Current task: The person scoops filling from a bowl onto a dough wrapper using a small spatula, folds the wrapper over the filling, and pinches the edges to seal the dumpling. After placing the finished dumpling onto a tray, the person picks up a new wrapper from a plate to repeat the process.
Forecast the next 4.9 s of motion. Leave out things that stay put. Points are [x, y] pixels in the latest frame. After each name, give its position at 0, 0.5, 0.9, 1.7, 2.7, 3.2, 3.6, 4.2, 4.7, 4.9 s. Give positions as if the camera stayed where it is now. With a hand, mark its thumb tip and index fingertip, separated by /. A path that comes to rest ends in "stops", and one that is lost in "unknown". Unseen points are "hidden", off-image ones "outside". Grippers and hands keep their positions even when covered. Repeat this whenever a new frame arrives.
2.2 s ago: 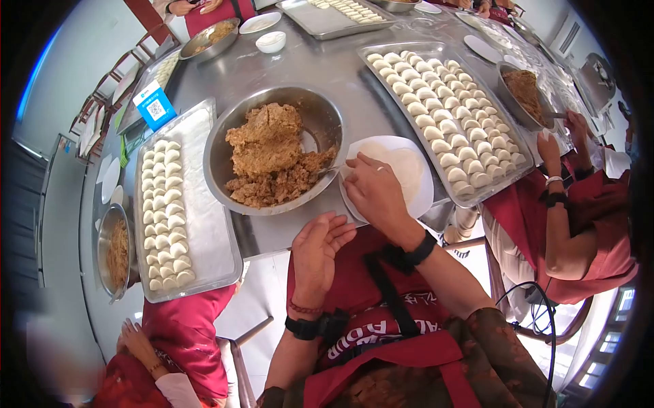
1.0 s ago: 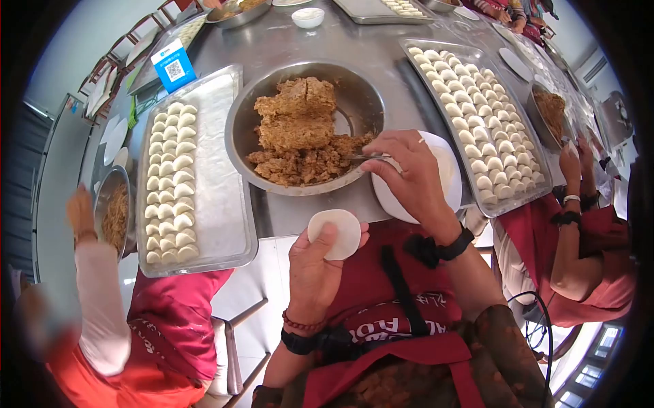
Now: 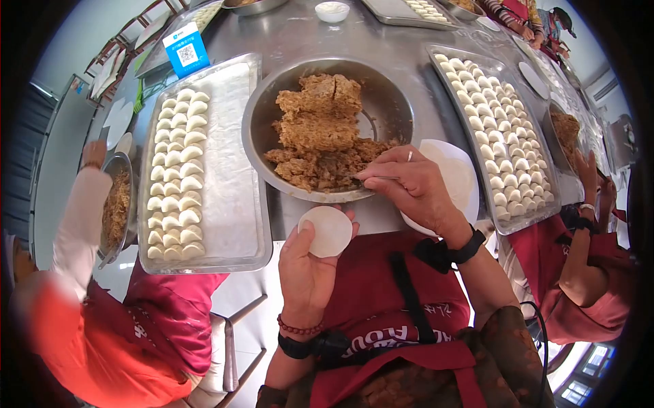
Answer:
round dough wrapper: [325, 232] [316, 224] [313, 222] [312, 219] [320, 230] [321, 232] [330, 235] [353, 242] [375, 252] [383, 256]
small metal spatula: [372, 178] [369, 172] [366, 181] [346, 218] [341, 251] [354, 249] [383, 191] [381, 182] stops
left hand: [306, 222]/[323, 207] [287, 214]/[309, 197] [282, 209]/[304, 190] [274, 202]/[304, 181] [277, 218]/[317, 205] [274, 222]/[319, 208] [284, 223]/[325, 209] [304, 226]/[353, 216] [326, 232]/[376, 223] [354, 240]/[386, 226]
right hand: [371, 183]/[366, 174] [381, 175]/[372, 169] [383, 179]/[374, 175] [381, 254]/[374, 247] [369, 275]/[361, 272] [377, 277]/[374, 272] [416, 219]/[413, 210] [402, 210]/[403, 187] [399, 256]/[399, 248] [404, 258]/[404, 252]

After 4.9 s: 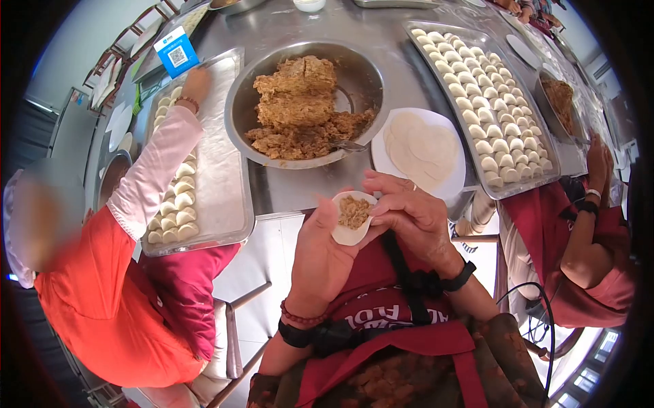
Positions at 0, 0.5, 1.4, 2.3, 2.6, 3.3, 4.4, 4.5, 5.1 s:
round dough wrapper: [353, 216] [356, 219] [360, 214] [361, 219] [365, 224] [367, 224] [358, 241] [358, 242] [356, 232]
left hand: [319, 199]/[356, 187] [377, 223]/[366, 196] [365, 223]/[356, 188] [371, 223]/[367, 195] [375, 227]/[366, 190] [369, 228]/[373, 204] [326, 210]/[373, 216] [326, 208]/[375, 216] [316, 204]/[372, 209]
right hand: [376, 218]/[374, 211] [374, 216]/[372, 199] [377, 212]/[361, 200] [379, 208]/[374, 198] [380, 218]/[368, 213] [377, 226]/[370, 213] [368, 238]/[363, 227] [367, 239]/[361, 229] [366, 230]/[362, 221]

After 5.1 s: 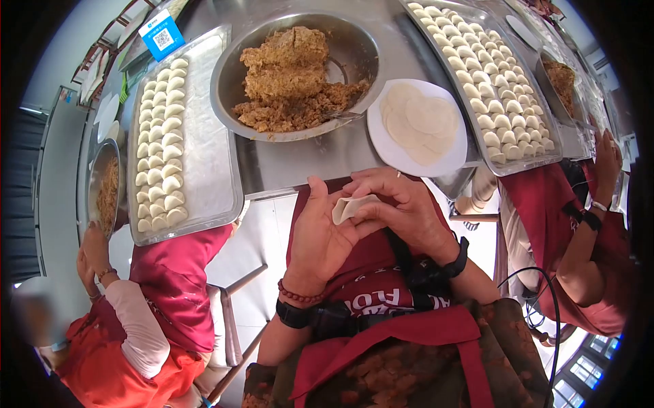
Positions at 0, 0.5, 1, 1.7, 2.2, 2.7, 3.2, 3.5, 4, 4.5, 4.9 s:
round dough wrapper: [353, 209] [353, 205] [358, 208] [357, 203] [361, 203] [364, 203] [369, 205] [368, 212] [366, 209] [365, 206] [364, 204]
left hand: [308, 179]/[370, 184] [330, 181]/[367, 175] [342, 186]/[368, 184] [328, 185]/[360, 178] [337, 186]/[365, 183] [334, 186]/[365, 183] [350, 192]/[369, 186] [325, 181]/[370, 182] [321, 182]/[371, 180] stops

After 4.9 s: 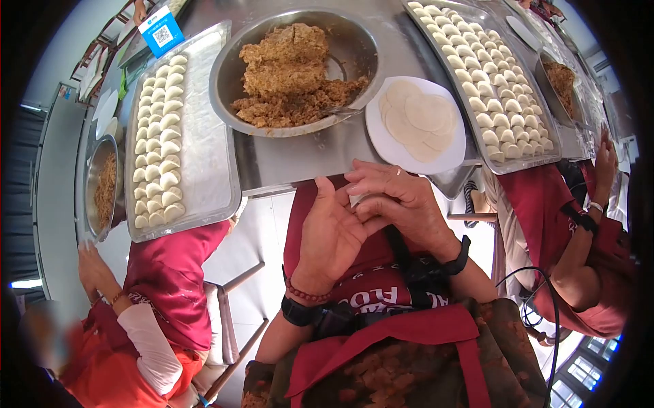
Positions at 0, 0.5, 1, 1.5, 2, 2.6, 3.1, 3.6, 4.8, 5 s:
round dough wrapper: [362, 200] [355, 195] [364, 196] [366, 193] [362, 194] [359, 196] [361, 199] [359, 199] [476, 13] [477, 16]
left hand: [318, 178]/[368, 173] [312, 178]/[363, 169] [315, 179]/[366, 175] [314, 181]/[359, 169] [315, 184]/[351, 169] [312, 182]/[362, 170] [315, 178]/[361, 175] [312, 175]/[368, 173] [333, 143]/[339, 139] [335, 160]/[342, 161]
right hand: [367, 206]/[356, 195] [369, 196]/[359, 188] [369, 194]/[361, 183] [368, 192]/[360, 176] [365, 204]/[357, 169] [367, 199]/[363, 184] [366, 217]/[363, 211] [371, 206]/[361, 195] [471, 6]/[469, 6] [474, 10]/[473, 11]

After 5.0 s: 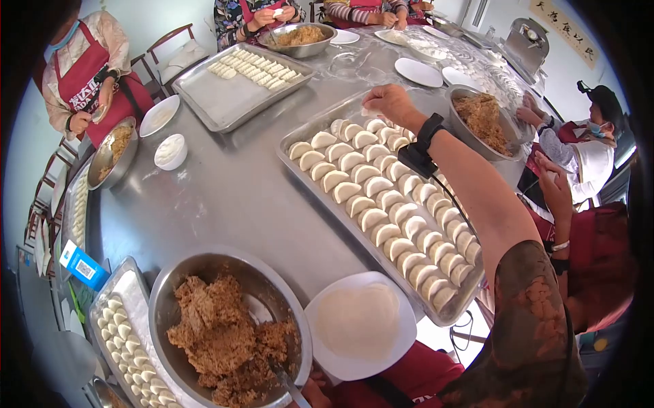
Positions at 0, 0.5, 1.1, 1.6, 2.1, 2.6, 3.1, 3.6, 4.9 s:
round dough wrapper: [372, 110] [362, 117] [360, 117] [360, 117] [360, 117] [360, 117] [360, 117] [360, 117] hidden
round dough wrapper: hidden hidden hidden hidden [357, 333] [359, 376] outside outside outside
left hand: [305, 387]/[310, 381] [309, 393]/[315, 390] [310, 384]/[304, 374] [303, 373]/[303, 361] [316, 392]/[321, 381] outside/[353, 387] outside/[307, 397] outside outside/[244, 403]
right hand: [366, 106]/[365, 105] [359, 113]/[355, 110] [370, 112]/[366, 108] [361, 317]/[355, 303] [363, 337]/[362, 330] [384, 358]/[364, 359] outside/[327, 402] [300, 406]/[295, 396] [296, 395]/[288, 388]

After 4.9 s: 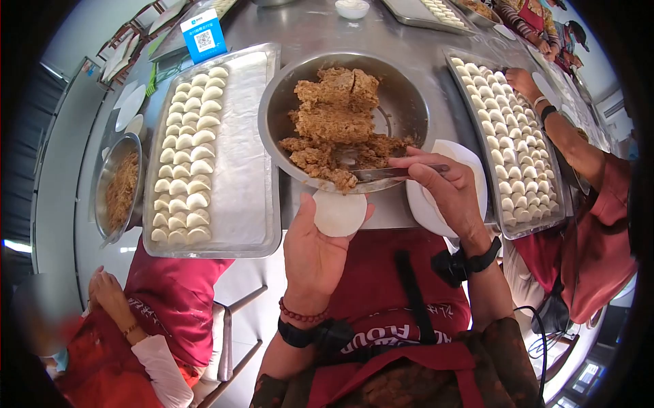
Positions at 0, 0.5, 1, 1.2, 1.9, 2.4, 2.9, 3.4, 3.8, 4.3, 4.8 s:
round dough wrapper: [339, 211] [333, 213] [335, 221] [323, 213] [317, 208] [318, 216] [324, 211] [324, 219] [321, 222] [354, 229] [370, 231]
small metal spatula: [390, 173] [362, 221] [360, 239] [362, 231] [368, 205] [357, 228] [358, 218] [358, 237] [365, 257] [385, 169] [400, 176]
left hand: [302, 195]/[328, 174] [298, 196]/[332, 178] [297, 205]/[332, 189] [284, 200]/[321, 183] [275, 196]/[308, 176] [279, 204]/[318, 188] [282, 195]/[323, 180] [279, 205]/[325, 192] [276, 208]/[322, 197] [315, 210]/[352, 204] [328, 212]/[370, 206]
right hand: [412, 168]/[400, 167] [392, 253]/[383, 248] [391, 271]/[385, 263] [409, 214]/[404, 198] [392, 227]/[388, 217] [385, 261]/[380, 255] [388, 257]/[387, 245] [387, 268]/[382, 265] [402, 276]/[397, 275] [399, 182]/[398, 168] [403, 247]/[407, 222]

